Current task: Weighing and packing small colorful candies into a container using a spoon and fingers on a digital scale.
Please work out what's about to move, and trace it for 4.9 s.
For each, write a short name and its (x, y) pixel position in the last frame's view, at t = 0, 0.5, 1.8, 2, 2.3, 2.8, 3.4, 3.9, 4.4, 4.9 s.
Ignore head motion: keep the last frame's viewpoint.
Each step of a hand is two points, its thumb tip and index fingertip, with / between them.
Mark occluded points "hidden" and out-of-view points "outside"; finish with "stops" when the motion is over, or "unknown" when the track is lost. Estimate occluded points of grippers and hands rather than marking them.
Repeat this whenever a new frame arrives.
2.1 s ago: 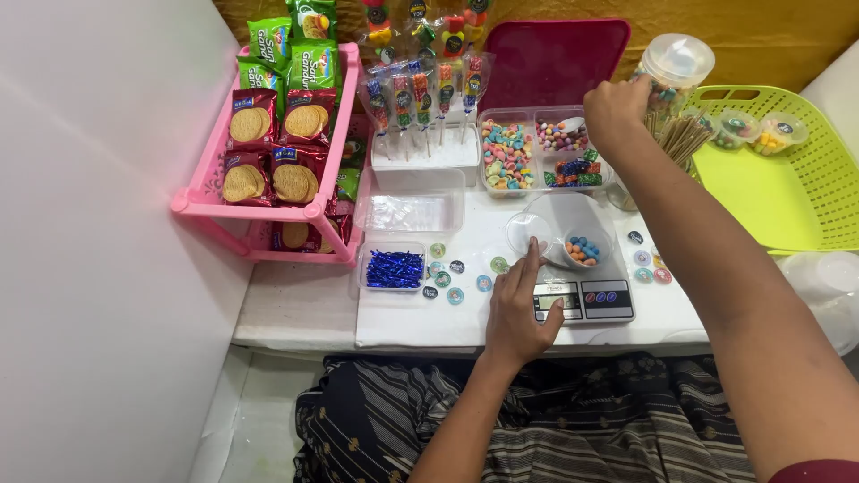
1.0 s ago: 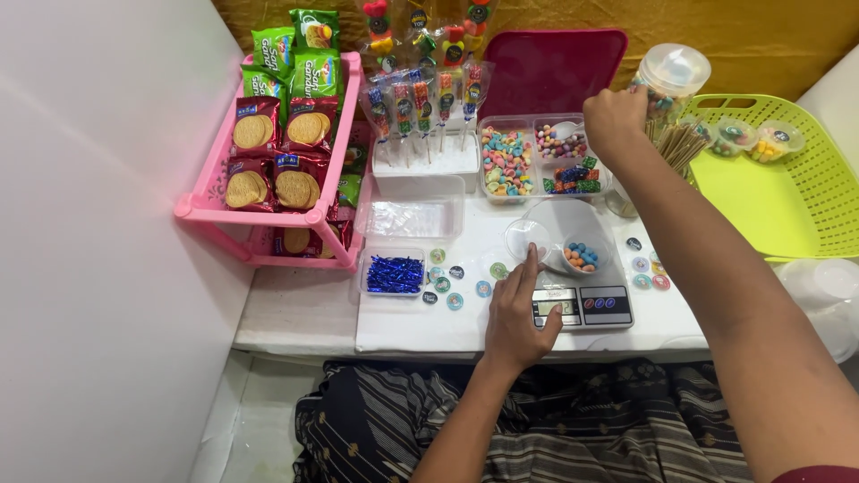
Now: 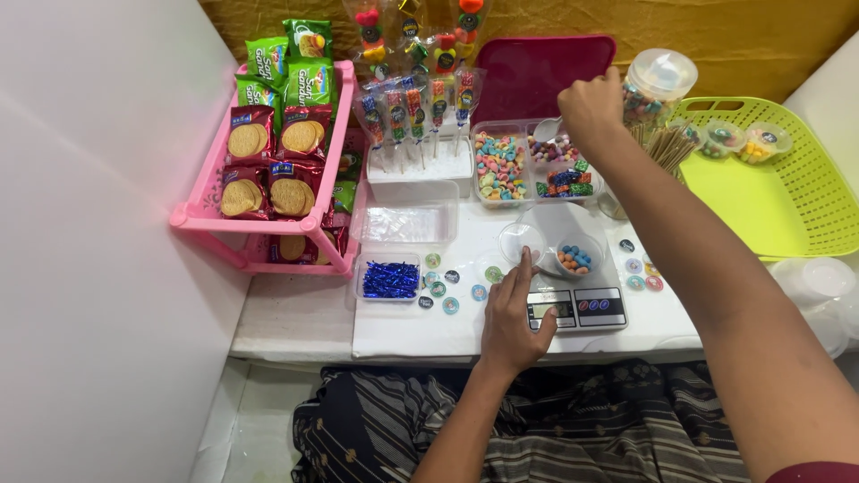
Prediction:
metal spoon: (550, 129) (552, 137) (547, 148) (548, 145) (549, 136) (572, 156) (613, 260) (603, 260) (627, 217) (564, 130)
right hand: (573, 117)/(585, 112) (580, 122)/(583, 121) (576, 158)/(572, 161) (579, 153)/(578, 158) (579, 146)/(587, 148) (609, 172)/(607, 165) (648, 286)/(644, 269) (633, 277)/(627, 268) (655, 251)/(652, 218) (588, 134)/(578, 126)

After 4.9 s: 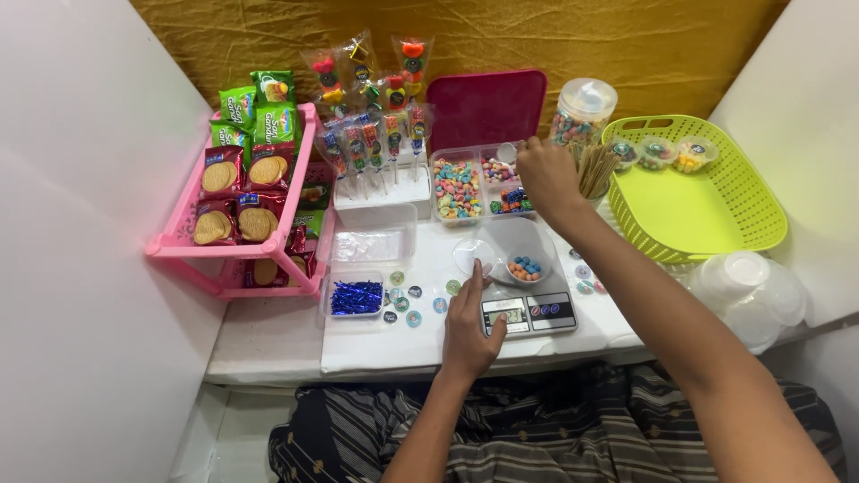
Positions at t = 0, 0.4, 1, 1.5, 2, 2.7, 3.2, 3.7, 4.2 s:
right hand: (531, 155)/(522, 148) (526, 146)/(520, 151) (532, 146)/(526, 144) (532, 144)/(529, 147) (531, 148)/(527, 149) (536, 156)/(530, 153) (537, 163)/(536, 158) (530, 149)/(528, 152) (530, 153)/(526, 153)

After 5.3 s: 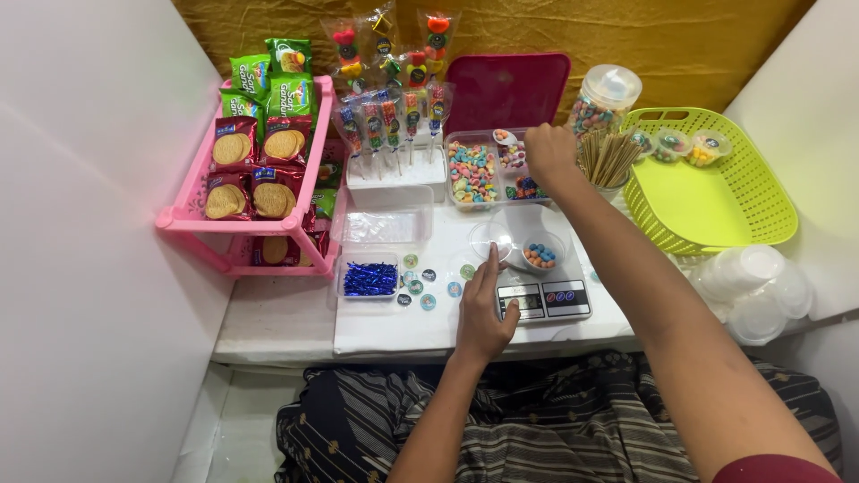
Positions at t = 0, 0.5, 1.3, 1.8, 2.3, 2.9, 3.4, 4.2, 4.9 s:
metal spoon: (511, 140) (505, 133) (551, 218) (560, 238) (560, 246) (564, 241) stops
right hand: (539, 151)/(537, 149) (540, 146)/(537, 146) (579, 236)/(579, 235) (594, 255)/(590, 256) (590, 261)/(588, 250) (597, 248)/(594, 250) (592, 247)/(584, 241) stops

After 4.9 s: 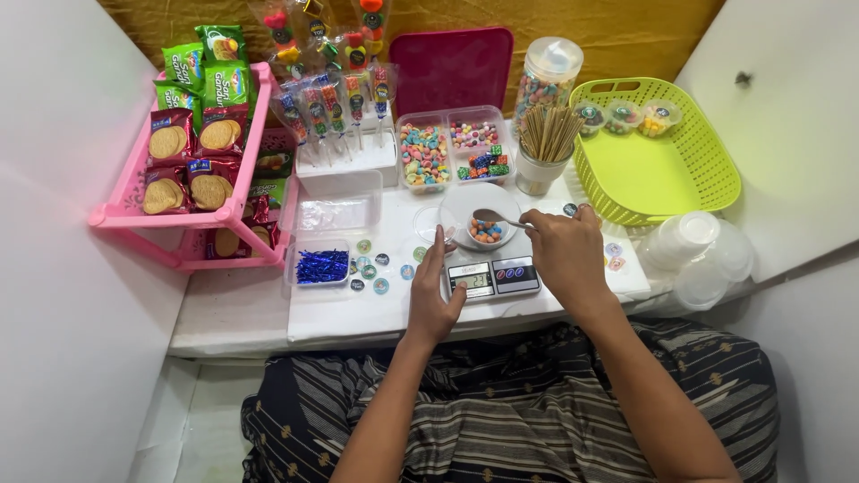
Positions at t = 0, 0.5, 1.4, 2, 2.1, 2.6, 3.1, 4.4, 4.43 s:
metal spoon: (502, 219) (504, 218) (501, 218) (502, 217) (502, 218) (505, 217) (524, 196) (469, 138) (468, 139)
right hand: (533, 231)/(524, 222) (534, 231)/(526, 220) (534, 232)/(526, 225) (536, 232)/(529, 226) (536, 233)/(529, 226) (536, 231)/(529, 224) (553, 213)/(544, 200) (483, 133)/(480, 138) (482, 134)/(480, 138)

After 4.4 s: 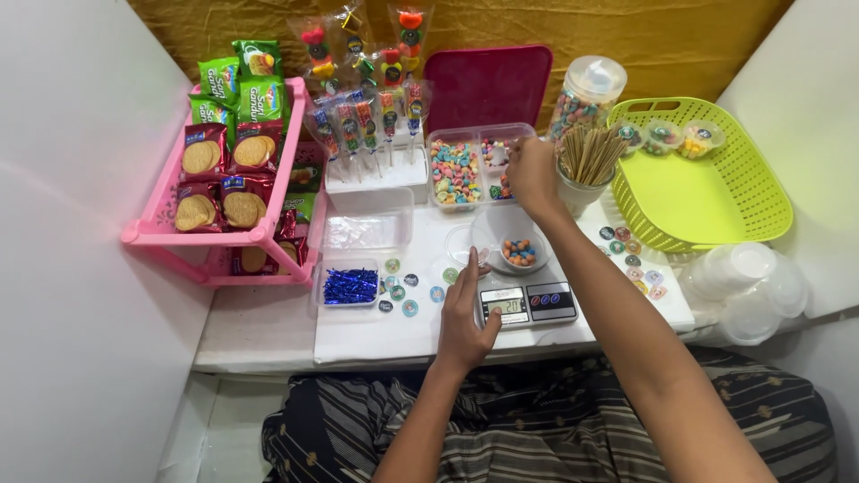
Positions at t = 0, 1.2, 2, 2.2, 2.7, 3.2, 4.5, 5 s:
right hand: (517, 150)/(514, 154) (507, 120)/(499, 130) (511, 119)/(504, 127) (516, 118)/(502, 127) (514, 116)/(501, 126) (508, 120)/(500, 126) (520, 128)/(511, 140) (514, 154)/(504, 159)

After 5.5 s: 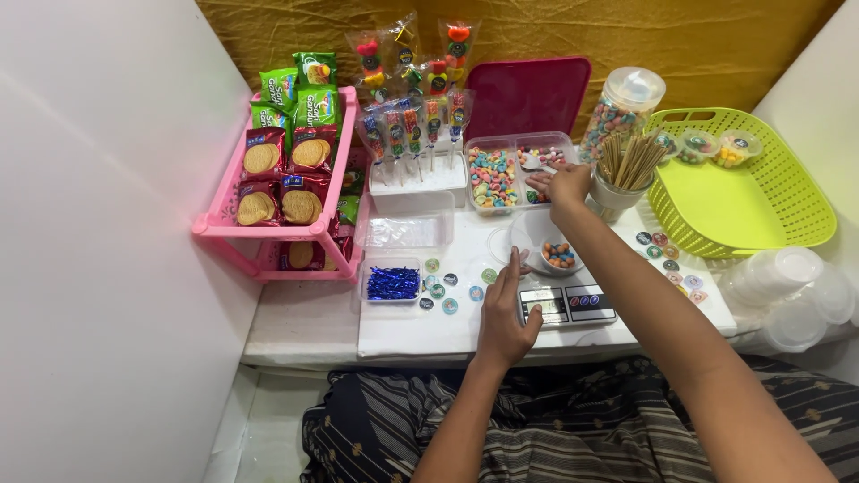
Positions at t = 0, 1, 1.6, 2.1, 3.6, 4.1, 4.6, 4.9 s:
metal spoon: (540, 162) (601, 239) (591, 248) (590, 243) hidden hidden hidden hidden
right hand: (566, 171)/(560, 163) (647, 245)/(627, 233) (625, 256)/(603, 251) (630, 253)/(606, 248) (562, 127)/(557, 130) stops

